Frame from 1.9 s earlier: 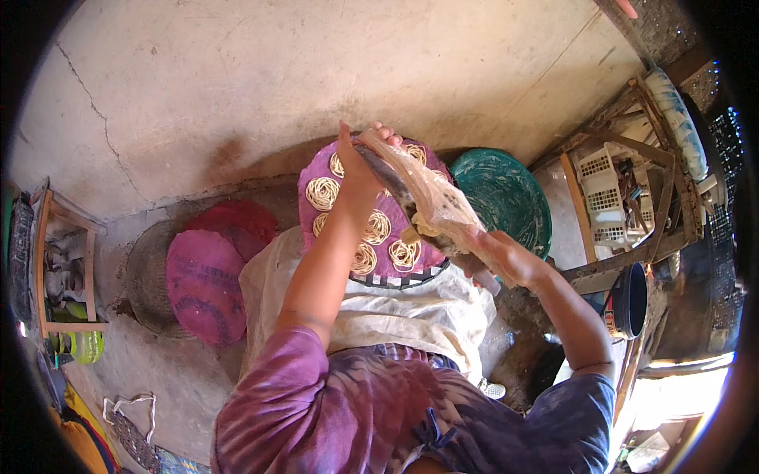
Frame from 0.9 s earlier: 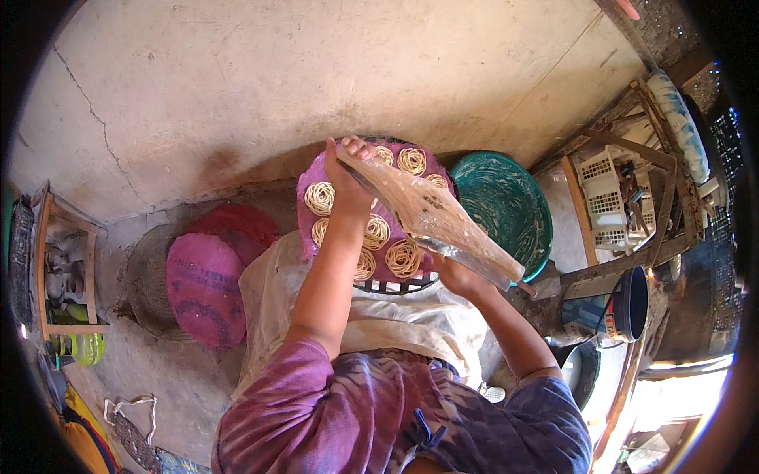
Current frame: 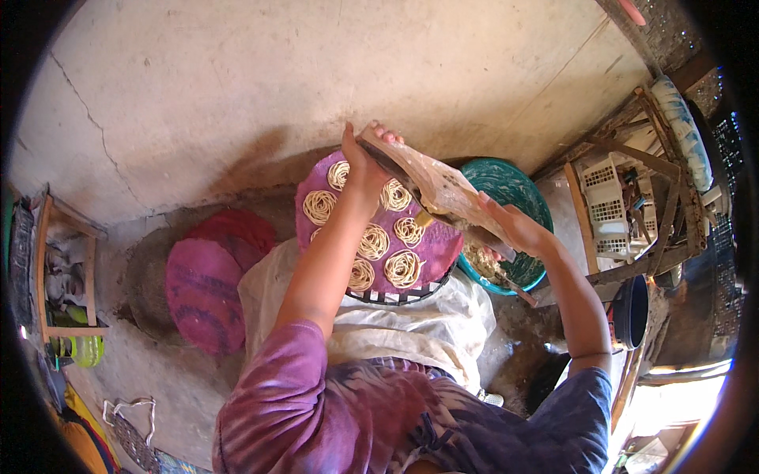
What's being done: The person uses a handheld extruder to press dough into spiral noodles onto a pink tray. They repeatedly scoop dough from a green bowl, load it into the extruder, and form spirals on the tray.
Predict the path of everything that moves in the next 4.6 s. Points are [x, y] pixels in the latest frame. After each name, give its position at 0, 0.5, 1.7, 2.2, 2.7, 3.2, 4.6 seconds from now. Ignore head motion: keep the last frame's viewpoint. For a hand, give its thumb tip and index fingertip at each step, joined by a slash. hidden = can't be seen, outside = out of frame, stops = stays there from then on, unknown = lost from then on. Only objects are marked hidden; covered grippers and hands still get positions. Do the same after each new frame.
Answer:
light wooden extruder plunger: [445, 192] [446, 198] [463, 205] [464, 213] [465, 223] [454, 205] [586, 234]
brass extruder barrel with dark wooden handle: [429, 213] [430, 221] [447, 225] [447, 233] [462, 247] hidden [554, 233]
round pink mat with dark print: [206, 296] [206, 296] [206, 296] [206, 296] [206, 296] [206, 296] [188, 285]
left hand: [345, 122]/[370, 124] [361, 127]/[375, 136] [384, 131]/[407, 143] [390, 127]/[408, 140] [394, 143]/[399, 160] [357, 99]/[371, 124] [158, 298]/[152, 294]
right hand: [480, 196]/[471, 226] [502, 194]/[472, 231] [500, 219]/[494, 260] [503, 228]/[495, 270] [509, 221]/[466, 233] [464, 242]/[461, 220] [577, 280]/[534, 255]

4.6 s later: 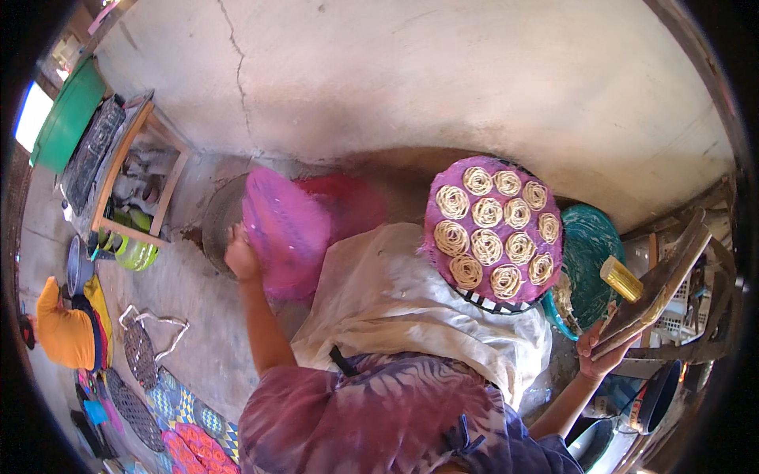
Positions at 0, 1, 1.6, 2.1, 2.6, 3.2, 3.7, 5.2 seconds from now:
light wooden extruder plunger: [658, 296] [656, 338] [646, 319] [591, 250] [497, 227] [490, 229] [520, 228] [467, 302]
brass extruder barrel with dark wooden handle: [634, 288] [633, 328] [621, 311] [554, 271] [480, 249] [472, 253] [502, 247] [418, 304]
round pink mat with dark print: [285, 231] [597, 187] [492, 231] [506, 232] stops
left hand: [245, 233]/[239, 227] [548, 87]/[539, 91] [486, 162]/[481, 164] [566, 129]/[574, 126] [419, 132]/[430, 156] [408, 133]/[417, 154] [455, 139]/[483, 160] [466, 307]/[482, 288]
right hand: [639, 336]/[614, 303] [631, 373]/[616, 339] [631, 356]/[608, 327] [601, 309]/[560, 308] [526, 233]/[515, 275] [528, 240]/[524, 284] [554, 248]/[536, 279] [532, 313]/[532, 279]

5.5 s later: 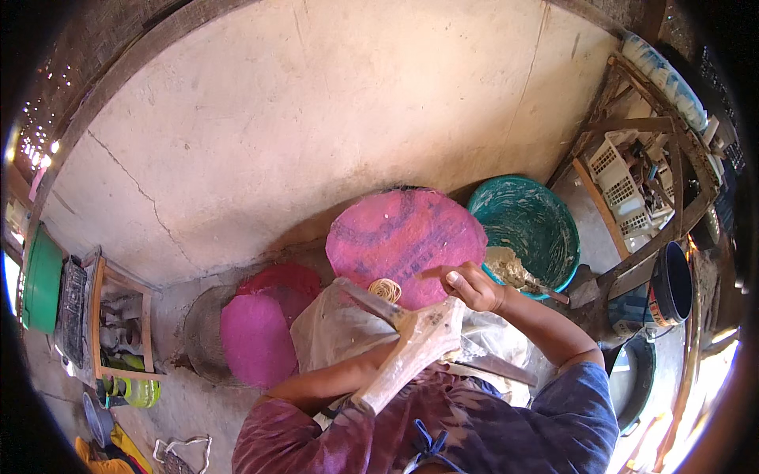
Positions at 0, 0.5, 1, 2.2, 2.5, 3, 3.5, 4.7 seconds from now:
light wooden extruder plunger: [421, 338] [493, 256] [489, 206] [292, 255] [264, 252] [262, 253] [266, 229] [335, 259]
brass extruder barrel with dark wooden handle: [397, 318] [432, 273] [408, 217] [368, 188] [319, 177] [330, 180] [369, 203] [297, 153]
dough-covered knife: [542, 289] [542, 289] [542, 289] [405, 164] [384, 212] [391, 231] [408, 213] [399, 218]
left hand: [449, 338]/[457, 333] [428, 300]/[429, 290] [415, 200]/[411, 179] [381, 187]/[375, 170] [337, 173]/[327, 164] [344, 180]/[334, 170] [380, 204]/[373, 184] [302, 145]/[303, 148]
right hand: [443, 280]/[422, 263] [475, 228]/[474, 192] [543, 219]/[519, 213] [434, 230]/[437, 195] [439, 254]/[428, 227] [434, 263]/[422, 258] [455, 227]/[430, 205] [469, 220]/[446, 202]

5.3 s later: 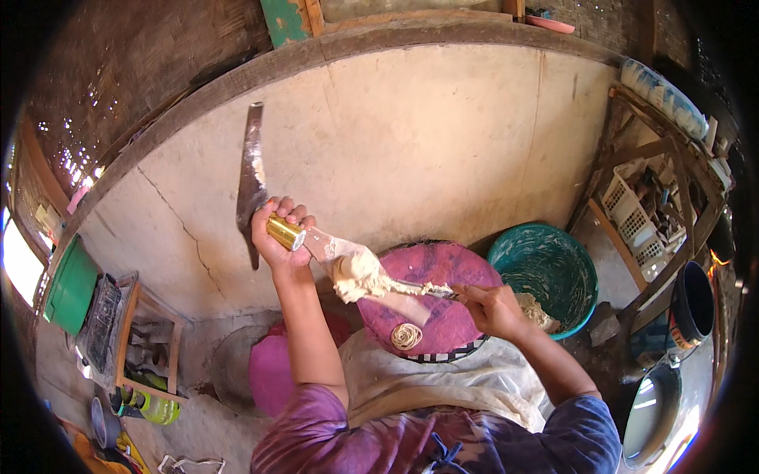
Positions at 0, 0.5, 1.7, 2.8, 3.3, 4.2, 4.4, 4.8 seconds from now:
light wooden extruder plunger: [359, 275] [365, 223] [297, 301] [368, 282] [504, 276] [466, 265] [466, 254] [460, 281]
brass extruder barrel with dark wooden handle: [268, 222] [300, 252] [374, 261] [324, 222] [368, 268] [428, 321] [439, 300] [448, 310]
dough-covered knife: [421, 289] [403, 277] [434, 274] [538, 316] hidden hidden [538, 337] [538, 337]
left hand: [267, 203]/[272, 211] [311, 231]/[314, 229] [384, 263]/[378, 246] [348, 227]/[344, 221] [395, 270]/[390, 256] [377, 288]/[401, 235] [342, 199]/[396, 183] [378, 246]/[400, 244]
right hand: [467, 300]/[458, 288] [427, 305]/[419, 300] [484, 287]/[464, 268] [535, 317]/[537, 313] [525, 267]/[487, 269] [513, 293]/[470, 340] [513, 260]/[484, 319] [489, 285]/[485, 324]

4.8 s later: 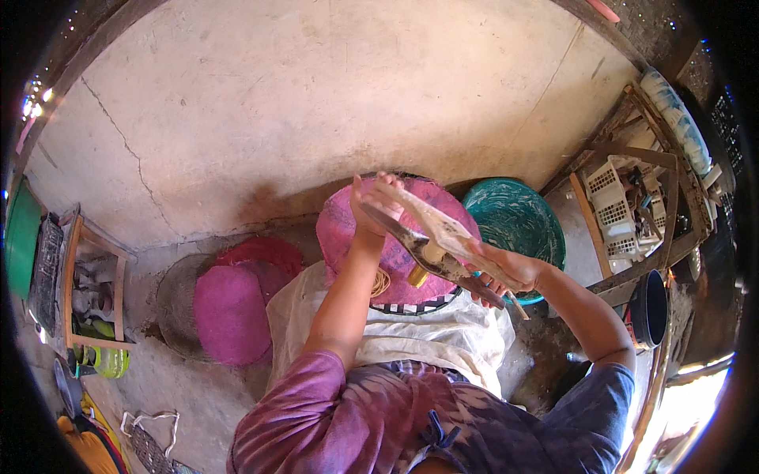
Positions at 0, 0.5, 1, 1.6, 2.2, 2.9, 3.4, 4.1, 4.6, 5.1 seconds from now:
light wooden extruder plunger: [445, 229] [441, 228] [451, 249] [434, 228] [465, 227] [477, 240] [466, 223] [479, 205] [482, 208] [480, 215]
brass extruder barrel with dark wooden handle: [427, 260] [429, 258] [434, 272] [425, 256] [450, 247] [463, 258] [458, 248] [467, 223] [467, 225] [468, 233]
left hand: [351, 172]/[379, 174] [339, 172]/[363, 174] [354, 183]/[372, 187] [333, 177]/[346, 184] [374, 169]/[401, 173] [395, 175]/[409, 183] [381, 178]/[389, 183] [396, 149]/[422, 154] [399, 143]/[420, 153] [400, 158]/[413, 168]
right hand: [479, 241]/[463, 280] [475, 239]/[468, 277] [493, 244]/[462, 276] [439, 270]/[428, 265] [501, 230]/[488, 269] [521, 237]/[495, 267] [479, 245]/[458, 262] [509, 211]/[504, 247] [512, 214]/[507, 246] [513, 215]/[476, 235]

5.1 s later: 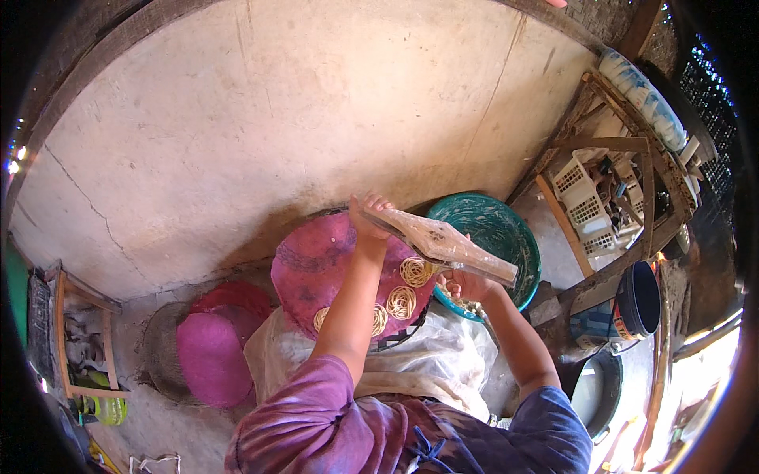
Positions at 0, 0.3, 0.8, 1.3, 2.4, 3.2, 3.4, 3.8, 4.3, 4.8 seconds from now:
light wooden extruder plunger: [436, 239] [421, 222] [357, 253] [352, 254] [364, 249] [389, 248] [400, 251] [391, 246] [384, 244] [376, 311]
brass extruder barrel with dark wooden handle: [427, 260] [415, 246] [354, 276] [342, 276] [352, 271] [381, 269] [392, 272] [383, 267] [377, 267] [359, 337]
left hand: [347, 192]/[361, 202] [319, 182]/[331, 193] [266, 213]/[285, 219] [253, 208]/[271, 216] [262, 198]/[280, 214] [307, 198]/[316, 210] [322, 202]/[327, 215] [304, 196]/[306, 207] [295, 187]/[297, 202] [378, 347]/[390, 307]
right hand: [471, 235]/[433, 261] [442, 252]/[426, 262] [392, 255]/[398, 281] [392, 258]/[411, 285] [400, 248]/[391, 274] [416, 249]/[433, 276] [431, 249]/[436, 276] [426, 241]/[387, 266] [399, 285]/[395, 274] [435, 315]/[431, 267]

